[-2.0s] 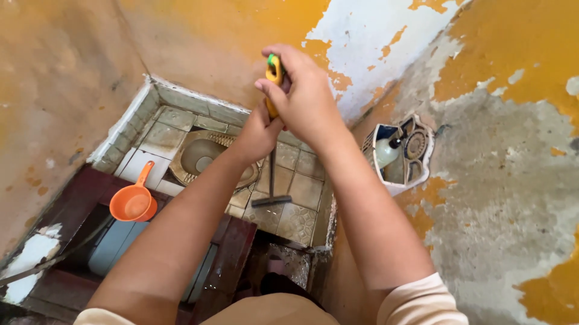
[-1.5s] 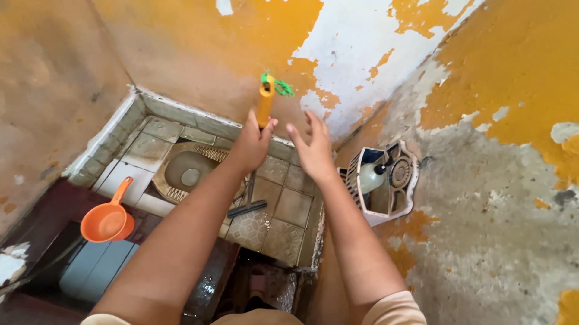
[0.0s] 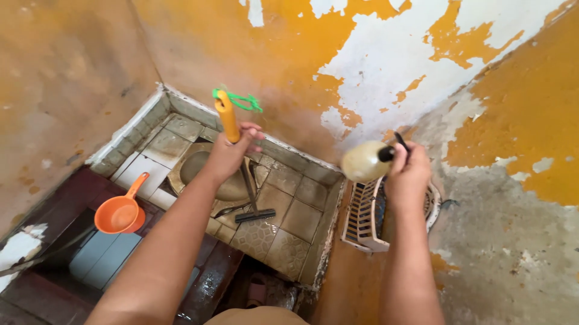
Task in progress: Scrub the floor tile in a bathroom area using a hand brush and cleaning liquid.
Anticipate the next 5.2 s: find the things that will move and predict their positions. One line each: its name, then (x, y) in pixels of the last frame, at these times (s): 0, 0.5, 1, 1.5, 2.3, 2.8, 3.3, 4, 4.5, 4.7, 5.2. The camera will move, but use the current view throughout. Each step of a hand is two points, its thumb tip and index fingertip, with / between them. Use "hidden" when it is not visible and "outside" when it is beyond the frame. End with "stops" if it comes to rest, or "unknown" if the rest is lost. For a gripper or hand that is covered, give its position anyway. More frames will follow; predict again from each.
long floor brush with yellow grip: (239, 153) (199, 184) (182, 189) (159, 181) (132, 184) (99, 191) (166, 171) (183, 164) (153, 168) (132, 174) (130, 174)
soap bottle with black pump: (368, 161) (219, 161) (219, 150) (253, 135) (231, 125) (235, 144) (189, 136) (198, 138) (234, 144) (253, 153) (255, 156)
left hand: (253, 131)/(258, 129) (229, 183)/(221, 145) (193, 167)/(179, 143) (149, 156)/(160, 149) (112, 160)/(103, 154) (69, 163)/(64, 164) (194, 169)/(174, 138) (208, 165)/(194, 135) (165, 159)/(162, 146) (145, 168)/(145, 153) (142, 171)/(144, 154)
right hand: (402, 146)/(407, 145) (245, 114)/(249, 117) (225, 138)/(239, 121) (250, 123)/(268, 112) (224, 122)/(238, 99) (226, 139)/(245, 115) (184, 120)/(210, 93) (182, 139)/(199, 74) (227, 149)/(227, 96) (247, 157)/(241, 119) (249, 161)/(245, 124)

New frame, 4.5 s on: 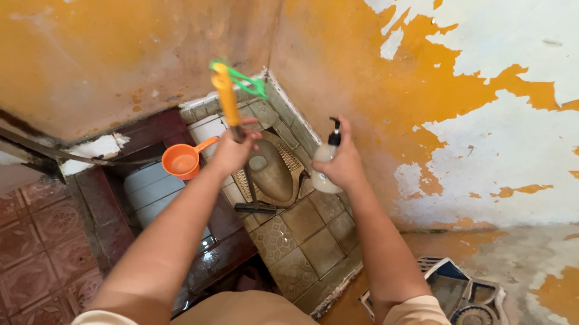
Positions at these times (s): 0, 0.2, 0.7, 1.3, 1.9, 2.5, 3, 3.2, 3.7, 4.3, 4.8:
long floor brush with yellow grip: (239, 138) (219, 133) (217, 132) (191, 140) (170, 152) (178, 149) (182, 147) (185, 145) (200, 143) (198, 142) (195, 145)
soap bottle with black pump: (327, 166) (334, 179) (333, 183) (323, 178) (287, 143) (297, 114) (327, 115) (340, 124) (361, 154) (357, 148) (344, 125)
left hand: (253, 137)/(256, 123) (232, 134)/(239, 121) (228, 136)/(238, 122) (207, 142)/(212, 131) (187, 155)/(191, 143) (194, 149)/(198, 141) (196, 147)/(202, 139) (199, 145)/(205, 138) (214, 142)/(220, 137) (214, 142)/(219, 137) (209, 146)/(215, 139)
right hand: (313, 161)/(345, 115) (322, 176)/(339, 139) (321, 181)/(338, 144) (311, 177)/(324, 139) (275, 142)/(288, 103) (284, 110)/(304, 70) (314, 110)/(344, 67) (330, 116)/(357, 82) (351, 145)/(383, 111) (347, 140)/(381, 107) (334, 115)/(365, 84)

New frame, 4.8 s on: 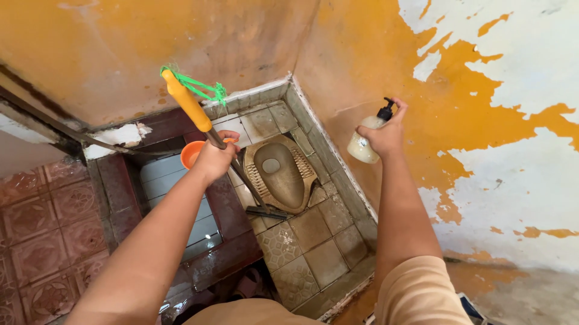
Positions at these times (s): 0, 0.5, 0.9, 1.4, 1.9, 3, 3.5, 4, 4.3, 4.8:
long floor brush with yellow grip: (219, 143) (213, 143) (210, 143) (210, 141) (211, 141) (209, 143) (211, 146) (217, 145) (225, 144) (245, 156)
soap bottle with black pump: (368, 138) (362, 115) (356, 103) (361, 105) (364, 106) (326, 90) (305, 127) (323, 176) (351, 206) (365, 241)
left hand: (232, 145)/(238, 138) (227, 144)/(234, 138) (223, 144)/(232, 137) (224, 144)/(231, 137) (224, 143)/(231, 137) (222, 144)/(231, 136) (225, 147)/(232, 140) (230, 145)/(237, 141) (238, 146)/(246, 144) (256, 161)/(261, 160)
right hand: (359, 127)/(395, 100) (352, 104)/(386, 67) (346, 93)/(379, 57) (349, 94)/(383, 57) (354, 95)/(386, 62) (314, 80)/(350, 37) (291, 122)/(310, 82) (309, 170)/(331, 134) (337, 199)/(370, 166) (357, 228)/(398, 210)

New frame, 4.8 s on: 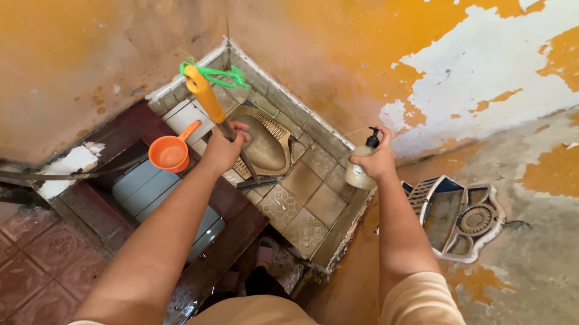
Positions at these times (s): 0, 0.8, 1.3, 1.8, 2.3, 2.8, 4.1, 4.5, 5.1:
long floor brush with yellow grip: (229, 133) (216, 126) (216, 123) (207, 122) (182, 135) (179, 138) (194, 132) stops
soap bottle with black pump: (362, 165) (335, 123) (338, 117) (335, 117) (303, 130) (289, 127) (321, 149) (339, 146) (325, 134)
left hand: (242, 133)/(245, 131) (232, 125)/(235, 120) (232, 123)/(234, 118) (223, 121)/(223, 117) (202, 132)/(202, 128) (200, 135)/(200, 130) (212, 130)/(213, 125) stops
right hand: (351, 157)/(379, 128) (323, 119)/(340, 85) (326, 113)/(342, 76) (324, 111)/(339, 76) (291, 131)/(296, 94) (276, 129)/(278, 89) (313, 157)/(314, 118) (330, 151)/(337, 114) (311, 132)/(319, 96)

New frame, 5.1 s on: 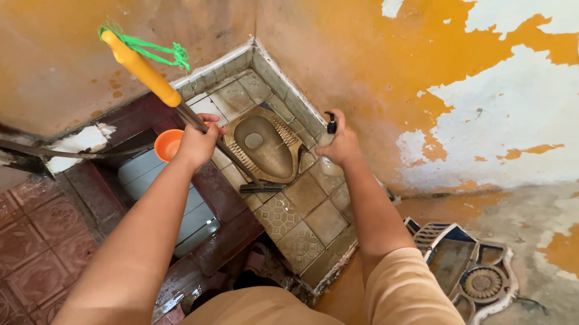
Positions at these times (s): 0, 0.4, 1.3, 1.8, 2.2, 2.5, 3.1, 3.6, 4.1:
long floor brush with yellow grip: (194, 121) (196, 120) (247, 135) (269, 156) (304, 183) (334, 198) (338, 193) (330, 191) (330, 190)
soap bottle with black pump: (330, 152) (341, 135) (392, 215) (400, 256) (413, 279) (426, 294) (464, 295) (470, 284) (448, 273)
left hand: (215, 124)/(217, 120) (216, 126)/(218, 121) (259, 140)/(263, 137) (281, 160)/(287, 160) (314, 186)/(317, 186) (338, 204)/(339, 201) (348, 199)/(351, 198) (342, 195)/(345, 198) (343, 195)/(345, 197)
right hand: (316, 147)/(332, 111) (327, 131)/(345, 96) (380, 199)/(418, 176) (388, 233)/(439, 219) (402, 252)/(459, 243) (414, 267)/(468, 256) (446, 266)/(520, 268) (452, 260)/(505, 280) (448, 256)/(473, 268)

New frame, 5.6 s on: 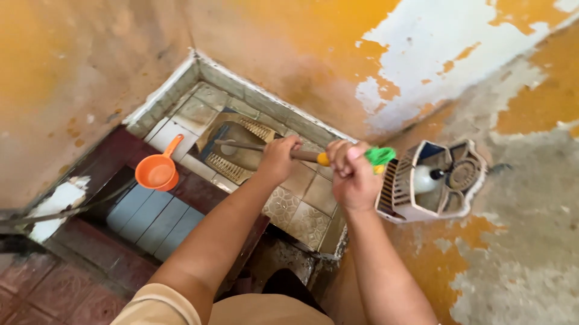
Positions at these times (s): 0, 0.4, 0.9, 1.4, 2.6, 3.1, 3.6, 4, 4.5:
long floor brush with yellow grip: (306, 156) (250, 146) (234, 130) (225, 124) (239, 121) (241, 113) (240, 98) (242, 97) (243, 88)
left hand: (295, 149)/(298, 144) (247, 155)/(247, 139) (245, 142)/(242, 134) (243, 133)/(240, 130) (256, 126)/(256, 125) (255, 124)/(251, 118) (266, 124)/(240, 95) (266, 128)/(242, 98) (268, 139)/(245, 109)
right hand: (354, 151)/(352, 168) (273, 142)/(277, 151) (255, 116)/(259, 129) (246, 115)/(246, 121) (258, 106)/(262, 117) (260, 99)/(265, 112) (262, 80)/(265, 95) (263, 82)/(265, 96) (266, 74)/(268, 88)

